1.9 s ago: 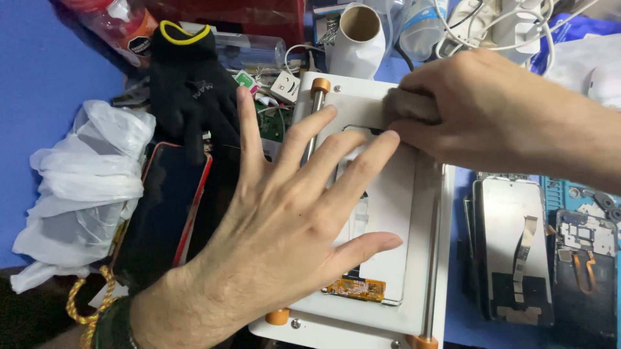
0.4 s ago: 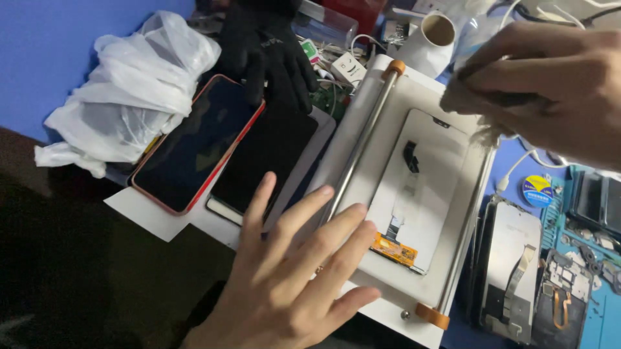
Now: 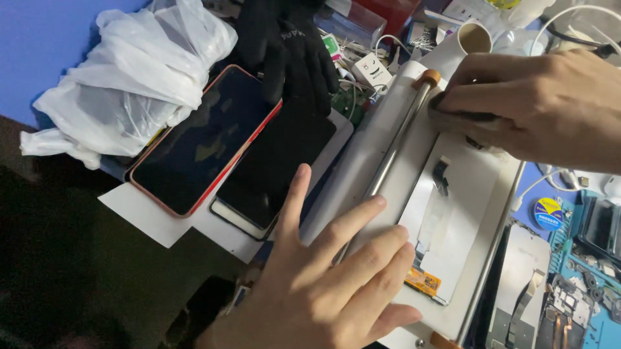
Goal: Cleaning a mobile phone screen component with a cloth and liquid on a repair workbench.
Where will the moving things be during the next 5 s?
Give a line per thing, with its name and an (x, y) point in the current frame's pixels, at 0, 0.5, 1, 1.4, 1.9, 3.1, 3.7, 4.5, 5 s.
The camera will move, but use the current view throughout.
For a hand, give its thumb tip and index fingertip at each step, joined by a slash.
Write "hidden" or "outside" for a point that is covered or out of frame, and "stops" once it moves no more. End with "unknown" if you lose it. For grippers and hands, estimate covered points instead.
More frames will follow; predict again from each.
grey cleaning cloth: (458, 119) (469, 115) (467, 114) (440, 159) (448, 130) (409, 205) (402, 222) (441, 198) (438, 203)
left hand: (427, 300)/(408, 257) (426, 303)/(407, 260) (427, 311)/(405, 261) (427, 320)/(412, 261) (440, 339)/(406, 262) (406, 333)/(409, 300) (387, 346)/(396, 339) outside/(410, 275) (403, 347)/(402, 295)
right hand: (449, 125)/(440, 110) (447, 132)/(446, 110) (446, 131)/(437, 113) (449, 153)/(413, 150) (471, 125)/(418, 138) (442, 185)/(400, 200) (406, 227)/(393, 218) (431, 215)/(431, 207) (420, 224)/(420, 223)

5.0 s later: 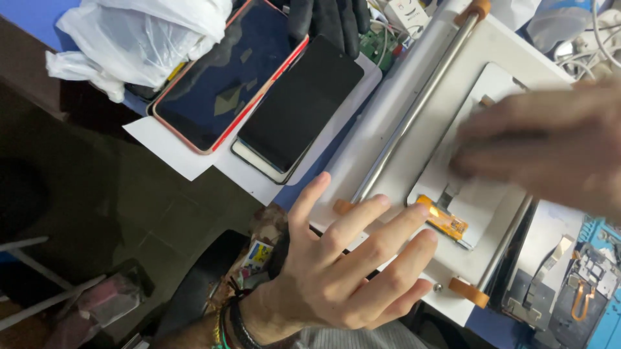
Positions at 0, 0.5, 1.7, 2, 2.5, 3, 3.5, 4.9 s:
grey cleaning cloth: (475, 150) (448, 180) (513, 140) (475, 152) (436, 157) (409, 175) (477, 114) (454, 146)
left hand: (428, 287)/(429, 240) (414, 269)/(420, 264) (419, 294)/(428, 257) (431, 311)/(429, 255) (422, 284)/(429, 265) (425, 289)/(423, 220) (444, 315)/(423, 221) (446, 288)/(435, 214)
right hand: (453, 173)/(452, 172) (455, 159)/(447, 176) (522, 146)/(514, 138) (483, 156)/(471, 169) (439, 166)/(434, 165) (418, 179)/(418, 187) (454, 130)/(439, 142) (477, 131)/(474, 144)

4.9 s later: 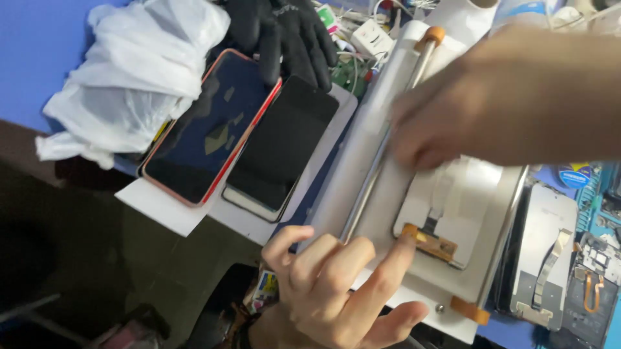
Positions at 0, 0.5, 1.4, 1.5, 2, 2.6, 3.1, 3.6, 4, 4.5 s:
grey cleaning cloth: (427, 160) (408, 152) (441, 108) (458, 74) (496, 225) outside outside outside outside outside
left hand: (423, 314)/(411, 235) (415, 294)/(410, 242) (422, 298)/(410, 238) (425, 304)/(413, 236) (410, 307)/(401, 270) outside outside unknown
right hand: (446, 143)/(445, 156) (419, 158)/(431, 165) (435, 116)/(439, 124) (459, 91)/(439, 95) unknown

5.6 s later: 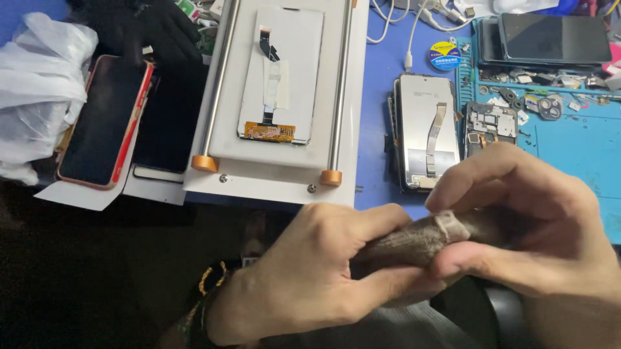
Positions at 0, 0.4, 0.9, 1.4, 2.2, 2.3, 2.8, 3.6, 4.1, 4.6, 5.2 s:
grey cleaning cloth: (427, 240) (436, 248) (461, 231) (430, 257) (396, 136) (353, 130) (338, 145) (303, 146) (312, 145) (299, 136) (316, 137)
left hand: (429, 278)/(402, 263) (425, 252)/(406, 245) (415, 241)/(420, 230) (394, 230)/(404, 226) (258, 179)/(248, 141) (266, 178)/(251, 128) (263, 174)/(257, 128) (254, 173)/(228, 135) (238, 171)/(243, 137) (246, 176)/(248, 148) (255, 176)/(249, 149)
right hand: (438, 265)/(447, 208) (432, 266)/(424, 263) (504, 220)/(441, 224) (445, 279)/(417, 250) (387, 146)/(372, 135) (349, 140)/(338, 138) (345, 144)/(339, 129) (323, 150)/(315, 146) (329, 133)/(331, 143) (312, 123)/(310, 133) (341, 124)/(321, 133)

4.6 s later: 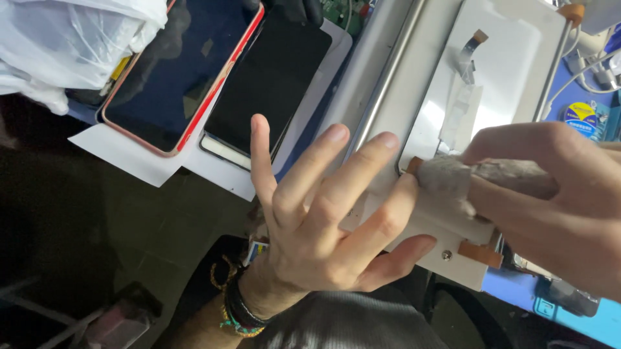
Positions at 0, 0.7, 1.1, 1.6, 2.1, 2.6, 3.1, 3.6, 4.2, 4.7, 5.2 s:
grey cleaning cloth: (458, 182) (465, 184) (459, 175) (460, 182) (472, 191) (473, 184) (460, 178) (460, 186) (466, 168) (459, 184) (470, 151)
left hand: (436, 246)/(409, 186) (450, 251)/(410, 188) (448, 255)/(414, 188) (450, 262)/(414, 189) (452, 267)/(414, 191) (451, 264)/(416, 189) (455, 261)/(421, 185) (459, 257)/(422, 183) (458, 250)/(417, 184) (451, 257)/(417, 174) (453, 260)/(417, 170)
right hand: (485, 174)/(482, 188) (509, 183)/(481, 186) (500, 174)/(483, 185) (499, 182)/(478, 187) (528, 181)/(492, 196) (520, 179)/(483, 185) (488, 196)/(481, 180) (487, 186)/(472, 167) (487, 188)/(478, 169) (484, 190)/(477, 178) (501, 174)/(479, 176)

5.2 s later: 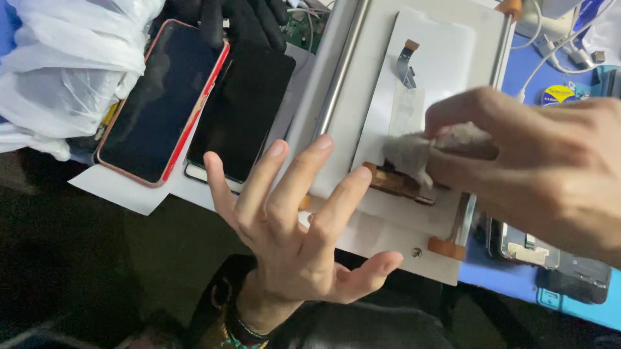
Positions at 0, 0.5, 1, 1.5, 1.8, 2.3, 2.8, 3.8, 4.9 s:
grey cleaning cloth: (419, 155) (461, 190) (441, 195) (430, 194) (423, 192) (427, 197) (449, 178) (469, 163) (436, 131)
left hand: (394, 263)/(363, 181) (396, 257)/(362, 180) (392, 255)/(362, 182) (399, 260)/(377, 171) (398, 263)/(377, 175) (399, 263)/(377, 174) (395, 263)/(374, 177) (400, 262)/(374, 178) (447, 197)/(396, 131)
right hand: (450, 175)/(431, 178) (480, 184)/(469, 168) (479, 199)/(455, 202) (472, 198)/(459, 207) (468, 198)/(455, 203) (445, 226)/(443, 205) (481, 196)/(476, 177) (509, 165)/(486, 168) (468, 141)/(459, 127)

